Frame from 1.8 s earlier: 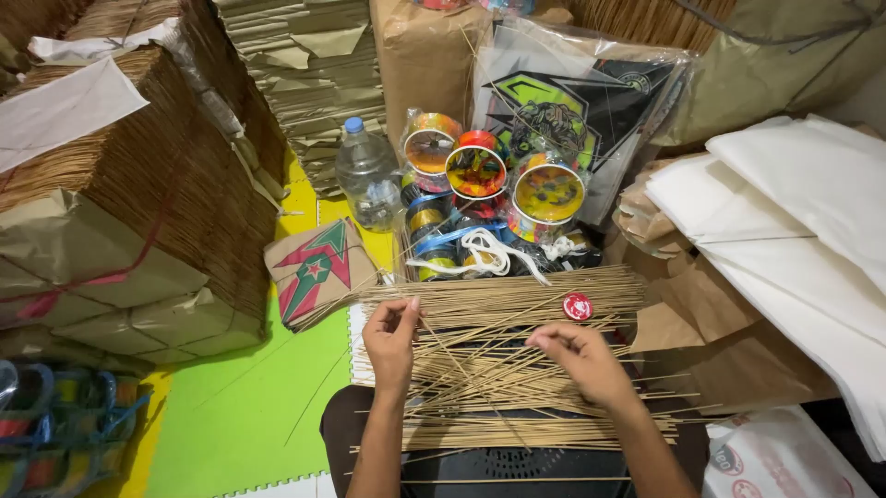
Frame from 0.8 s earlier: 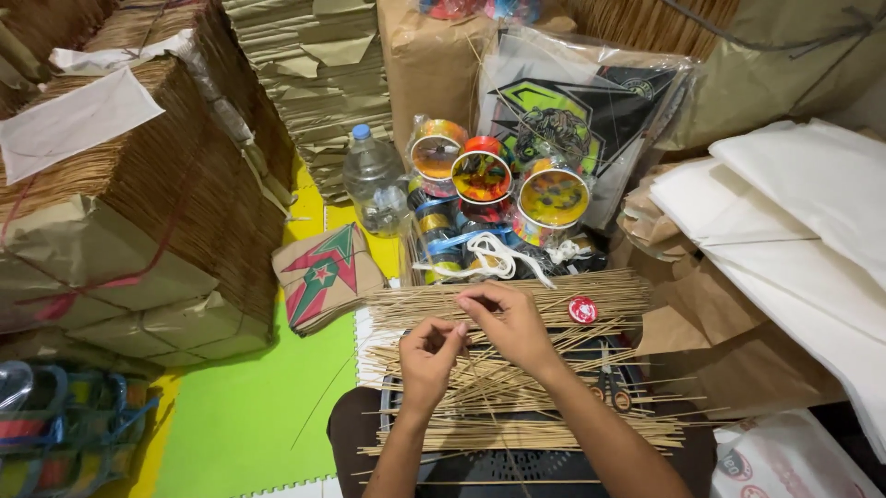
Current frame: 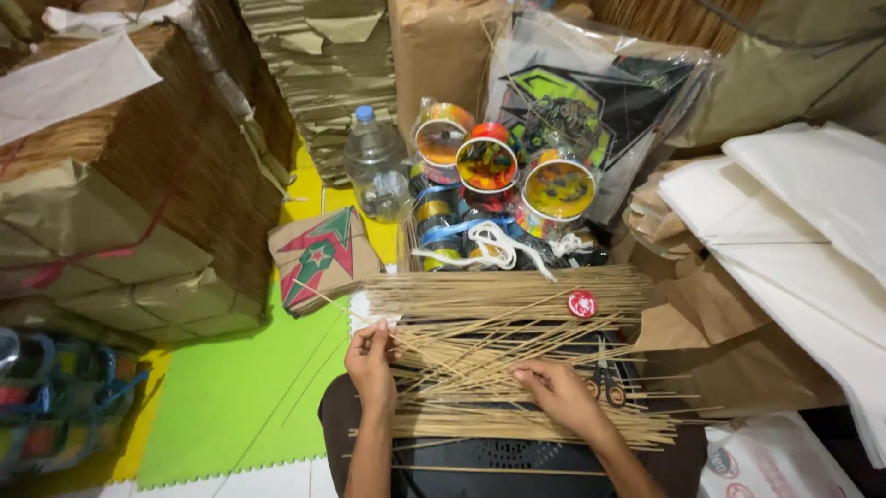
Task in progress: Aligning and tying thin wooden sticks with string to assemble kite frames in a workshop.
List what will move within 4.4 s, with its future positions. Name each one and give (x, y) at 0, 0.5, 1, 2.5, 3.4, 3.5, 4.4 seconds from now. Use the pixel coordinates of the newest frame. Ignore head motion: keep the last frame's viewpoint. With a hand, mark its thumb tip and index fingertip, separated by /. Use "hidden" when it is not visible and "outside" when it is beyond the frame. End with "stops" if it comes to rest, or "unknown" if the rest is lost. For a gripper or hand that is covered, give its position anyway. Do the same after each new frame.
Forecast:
cross-shaped bamboo kite frame: (383, 329) (376, 361) (396, 383) (420, 400) (409, 393) (409, 394) (401, 395)
left hand: (381, 324)/(386, 330) (374, 354)/(375, 360) (489, 424)/(487, 412) (523, 396)/(528, 396) (520, 396)/(522, 396) (519, 395)/(521, 398) (503, 382)/(506, 385)
right hand: (516, 371)/(506, 371) (508, 412)/(513, 427) (513, 408)/(520, 424) (528, 394)/(521, 392) (537, 396)/(530, 394) (536, 394)/(528, 393) (637, 342)/(634, 336)

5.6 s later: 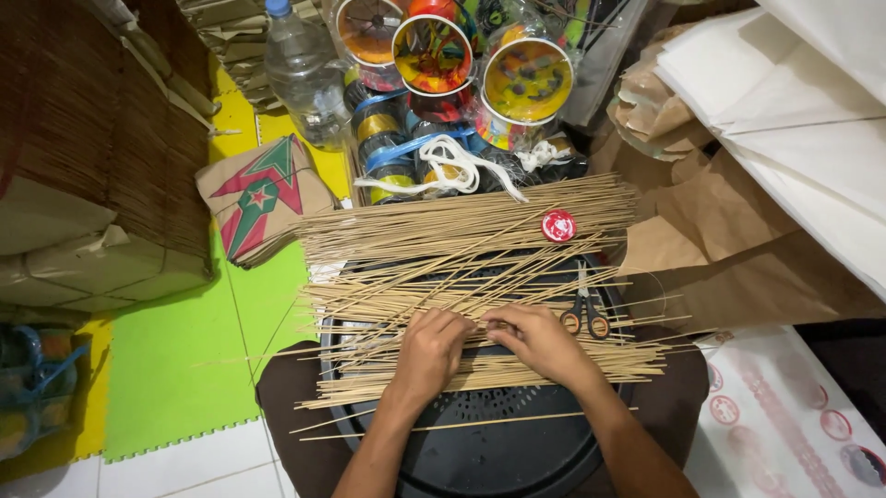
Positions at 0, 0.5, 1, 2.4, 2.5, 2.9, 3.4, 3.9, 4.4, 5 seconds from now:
right hand: (492, 333)/(478, 316) (494, 328)/(481, 324) stops

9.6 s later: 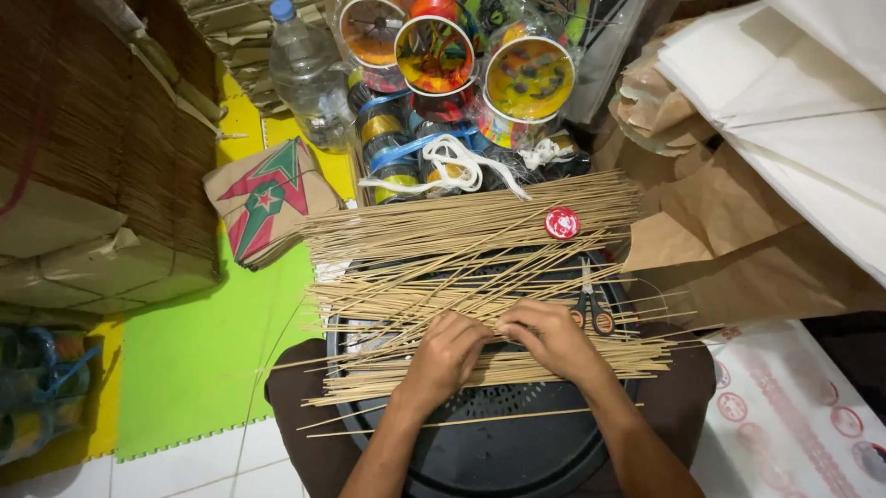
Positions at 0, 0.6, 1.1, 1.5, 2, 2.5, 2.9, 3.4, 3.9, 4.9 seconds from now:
cross-shaped bamboo kite frame: (357, 353) (359, 367) (361, 367) (362, 364) (363, 364) (362, 365) (360, 365) (353, 368) (347, 367) (344, 296)
left hand: (487, 338)/(492, 338) (470, 323)/(478, 319) (472, 322)/(480, 318) (475, 323)/(485, 318) (478, 325)/(487, 323) (476, 322)/(480, 320) (467, 318)/(474, 307) (464, 317)/(470, 305) (464, 322)/(477, 315) (463, 346)/(460, 348)
right hand: (502, 323)/(492, 326) (488, 340)/(478, 341) (496, 321)/(490, 314) (498, 315)/(496, 298) (494, 325)/(485, 304) (489, 329)/(480, 310) (487, 336)/(476, 318) (487, 360)/(477, 356) (504, 365)/(497, 366) (504, 312)/(500, 315)

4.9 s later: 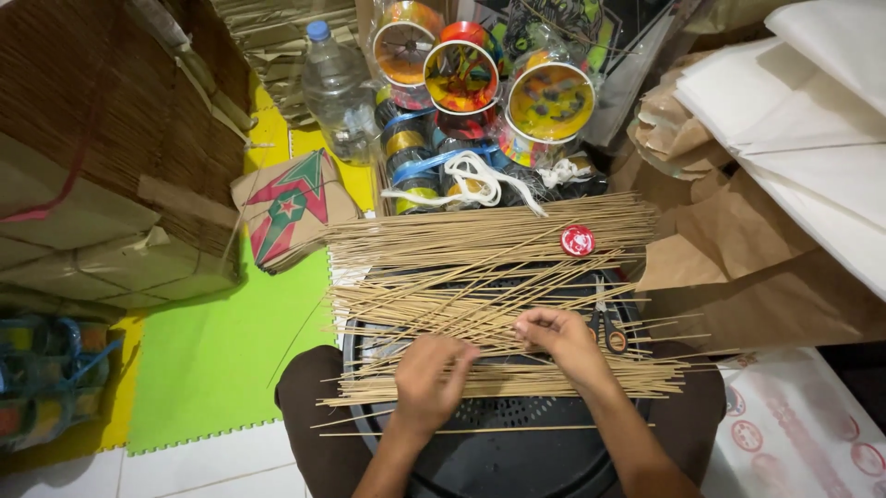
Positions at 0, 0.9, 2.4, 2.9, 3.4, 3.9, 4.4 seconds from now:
cross-shaped bamboo kite frame: (367, 299) (391, 250) (500, 304) (506, 305) (513, 310) stops
left hand: (478, 353)/(475, 355) (440, 297)/(454, 281) (520, 399)/(530, 399) (526, 404)/(538, 405) (530, 410)/(540, 411) stops
right hand: (518, 325)/(513, 328) (492, 377)/(483, 378) (541, 244)/(538, 256) (532, 248)/(523, 257) (530, 239)/(529, 244) (518, 238)/(532, 242) (517, 242)/(528, 240)

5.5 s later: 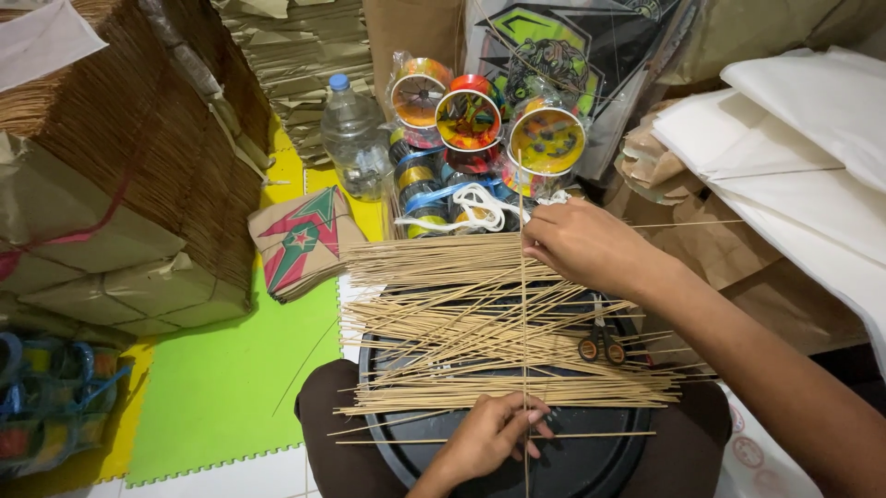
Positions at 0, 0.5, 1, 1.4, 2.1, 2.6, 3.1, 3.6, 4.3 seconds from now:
cross-shaped bamboo kite frame: (525, 315) (525, 315) (523, 315) (481, 310) (450, 307) stops
left hand: (538, 410)/(549, 414) (539, 412)/(550, 416) (536, 410)/(547, 415) (509, 394)/(523, 397) (485, 396)/(499, 397) (482, 399)/(496, 399) stops
right hand: (524, 249)/(534, 250) (522, 245)/(535, 248) (522, 244)/(535, 248) (554, 243)/(560, 233) (598, 253)/(606, 246) (599, 256)/(616, 256) (605, 253)/(619, 256) (610, 262)/(618, 259) (605, 257)/(625, 260)

